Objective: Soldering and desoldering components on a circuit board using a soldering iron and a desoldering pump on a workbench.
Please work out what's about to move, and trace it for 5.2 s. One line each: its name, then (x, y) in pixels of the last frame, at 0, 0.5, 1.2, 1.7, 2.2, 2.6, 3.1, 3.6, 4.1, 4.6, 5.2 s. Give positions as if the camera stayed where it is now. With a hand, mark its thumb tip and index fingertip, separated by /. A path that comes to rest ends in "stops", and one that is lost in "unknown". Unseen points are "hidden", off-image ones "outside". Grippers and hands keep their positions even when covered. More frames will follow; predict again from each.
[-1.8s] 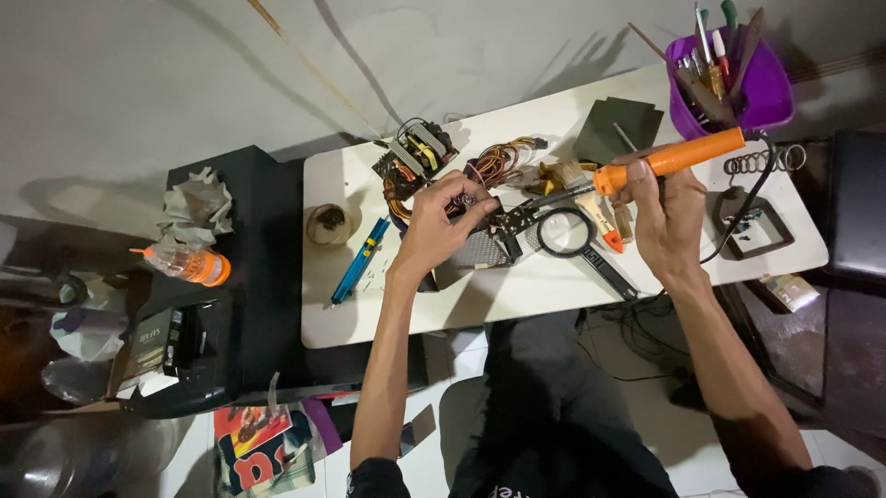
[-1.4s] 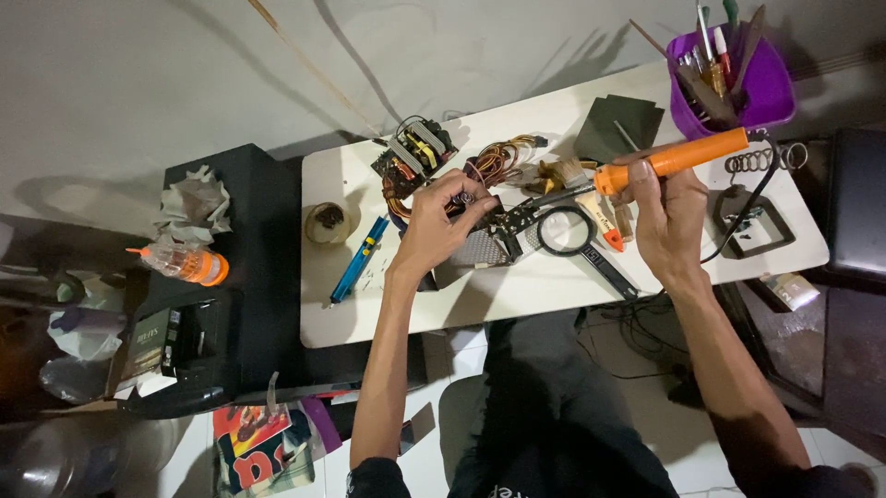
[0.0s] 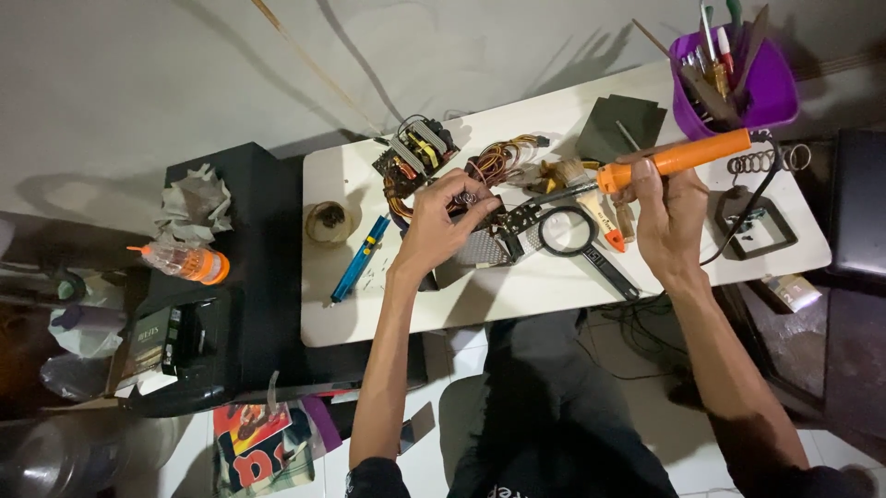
right hand: (645, 175)/(623, 170) (649, 175)/(628, 170) (654, 176)/(634, 170) (646, 173)/(623, 167) (646, 177)/(624, 171) (660, 177)/(634, 173) (659, 174)/(633, 172) (653, 175)/(627, 171) (661, 170)/(633, 170) stops

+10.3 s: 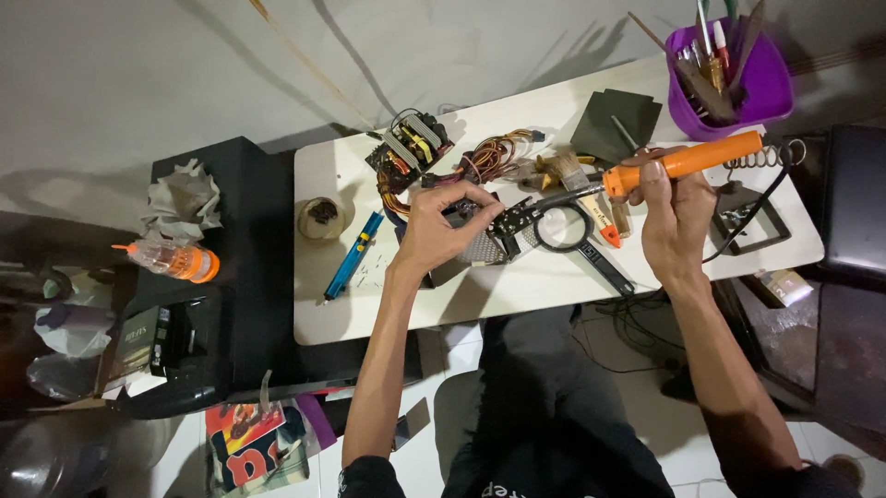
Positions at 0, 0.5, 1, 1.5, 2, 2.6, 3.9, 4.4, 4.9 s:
orange soldering iron: (662, 166) (662, 168) (662, 167) (659, 166) (684, 166) (731, 184) (735, 190) (707, 193) (694, 192)
blue desoldering pump: (353, 256) (353, 256) (353, 256) (353, 256) (353, 256) (356, 252) (272, 269) (277, 245) (249, 279)
left hand: (500, 205)/(500, 204) (502, 204)/(501, 201) (500, 202)/(499, 201) (498, 200)/(499, 201) (498, 204)/(497, 205) (363, 255)/(358, 259) (231, 262)/(284, 277) (272, 244)/(290, 227) (193, 278)/(274, 296)
right hand: (662, 171)/(635, 168) (662, 174)/(636, 171) (662, 170)/(636, 165) (657, 174)/(629, 172) (678, 159)/(649, 161) (738, 178)/(728, 177) (734, 183)/(707, 188) (708, 182)/(689, 213) (716, 191)/(687, 183)

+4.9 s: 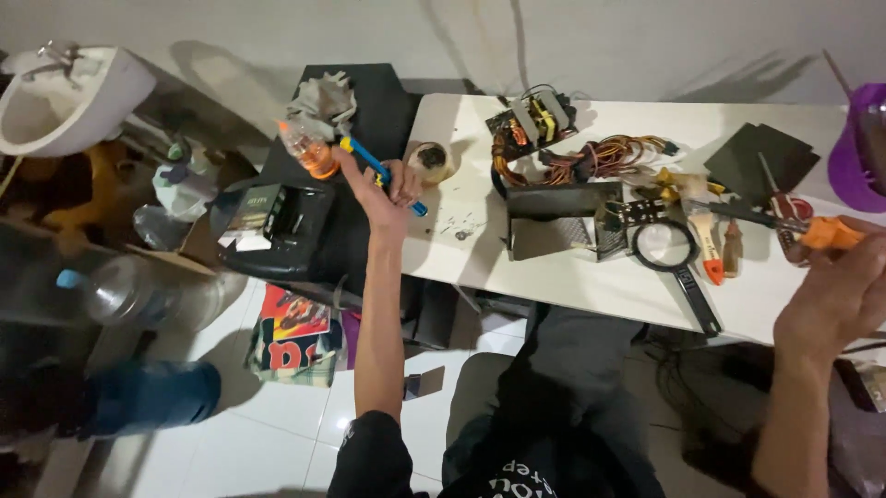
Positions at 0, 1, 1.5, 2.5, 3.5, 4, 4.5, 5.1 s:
orange soldering iron: (847, 238) (824, 229) (852, 233) (845, 218) (839, 220) (853, 223) (878, 228) (711, 232)
blue desoldering pump: (382, 174) (372, 167) (441, 123) (592, 119) (569, 128) (559, 119) (575, 139) (487, 195)
left hand: (337, 156)/(390, 200) (359, 154)/(373, 153) (427, 112)/(444, 91) (584, 120)/(582, 98) (552, 114)/(584, 108) (539, 97)/(568, 82) (562, 135)/(568, 123) (530, 200)/(505, 185)
right hand: (878, 242)/(841, 227) (854, 236)/(831, 222) (867, 225)/(832, 273) (849, 215)/(815, 256) (838, 214)/(806, 251) (851, 218)/(808, 252) (878, 219)/(834, 220) (639, 236)/(692, 221)

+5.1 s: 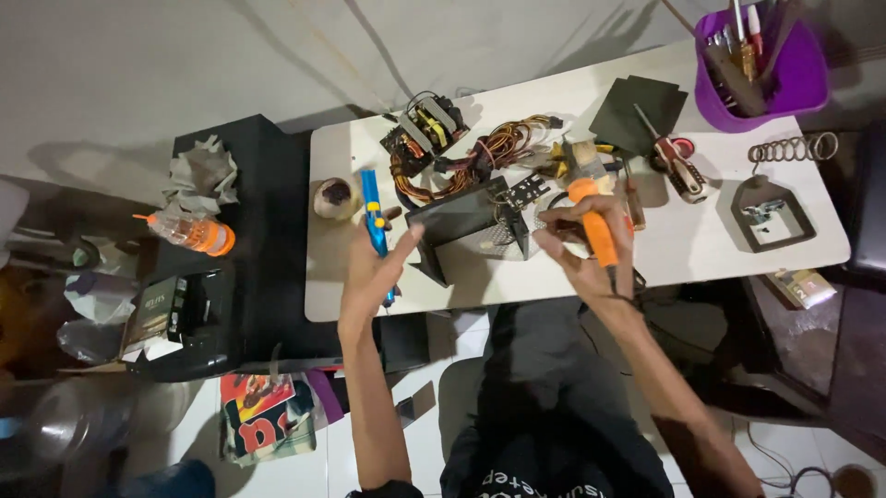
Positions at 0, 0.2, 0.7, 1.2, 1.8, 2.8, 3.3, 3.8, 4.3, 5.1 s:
orange soldering iron: (590, 214) (572, 224) (578, 231) (640, 248) (611, 229) (587, 200) (633, 203) (733, 199) (779, 209) (765, 219)
blue desoldering pump: (378, 235) (381, 248) (386, 257) (389, 258) (396, 263) (406, 245) (381, 243) (398, 134) (490, 101) (535, 128)
metal power supply casing with small circuit board: (467, 232) (461, 230) (467, 243) (473, 241) (482, 247) (492, 240) stops
black magnifying glass: (584, 243) (584, 243) (584, 243) (589, 235) (565, 224) (526, 220) stops
left hand: (420, 228)/(398, 216) (418, 252)/(398, 248) (442, 289)/(404, 257) (447, 302)/(408, 258) (454, 299)/(418, 241) (460, 298)/(428, 249) (401, 257)/(398, 245) (391, 140)/(416, 104) (479, 91)/(508, 73) (540, 128)/(548, 114)
right hand: (529, 237)/(571, 208) (526, 237)/(530, 222) (508, 249)/(534, 222) (594, 263)/(623, 255) (586, 243)/(594, 233) (566, 251)/(569, 207) (619, 206)/(614, 183) (724, 197)/(717, 173) (774, 196)/(754, 197) (756, 211)/(737, 210)

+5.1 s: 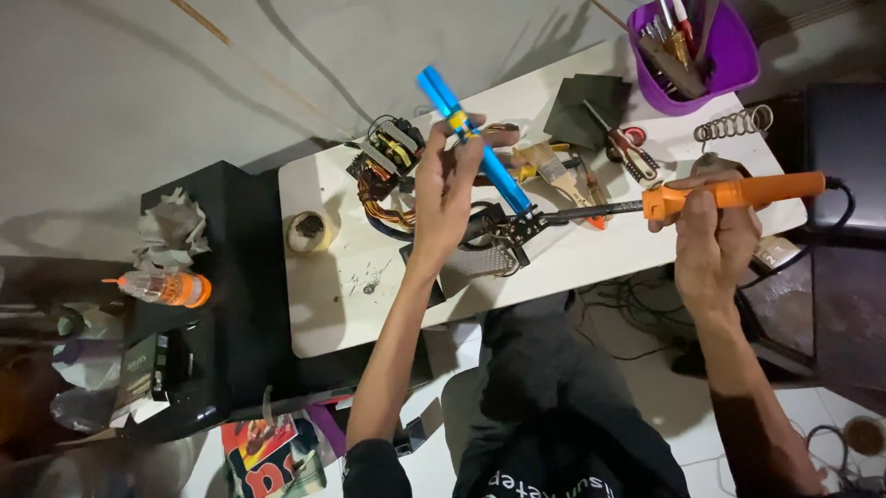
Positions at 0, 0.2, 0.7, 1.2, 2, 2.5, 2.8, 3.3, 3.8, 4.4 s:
orange soldering iron: (709, 195) (707, 195) (679, 170) (675, 170) stops
blue desoldering pump: (475, 141) (439, 159) (438, 171) stops
left hand: (479, 141)/(485, 126) (431, 158)/(443, 136) (431, 176)/(435, 149) (434, 173)/(442, 150) (436, 177)/(440, 153) (436, 180)/(444, 155) (436, 178)/(442, 157) (437, 178)/(442, 155) (437, 180)/(443, 155) (432, 181)/(433, 154)
right hand: (698, 189)/(683, 190) (697, 186)/(682, 201) (666, 165)/(654, 187) (664, 165)/(649, 183) (658, 164)/(641, 197) (660, 165)/(649, 199) (659, 164)/(647, 196) (656, 164)/(647, 192) stops

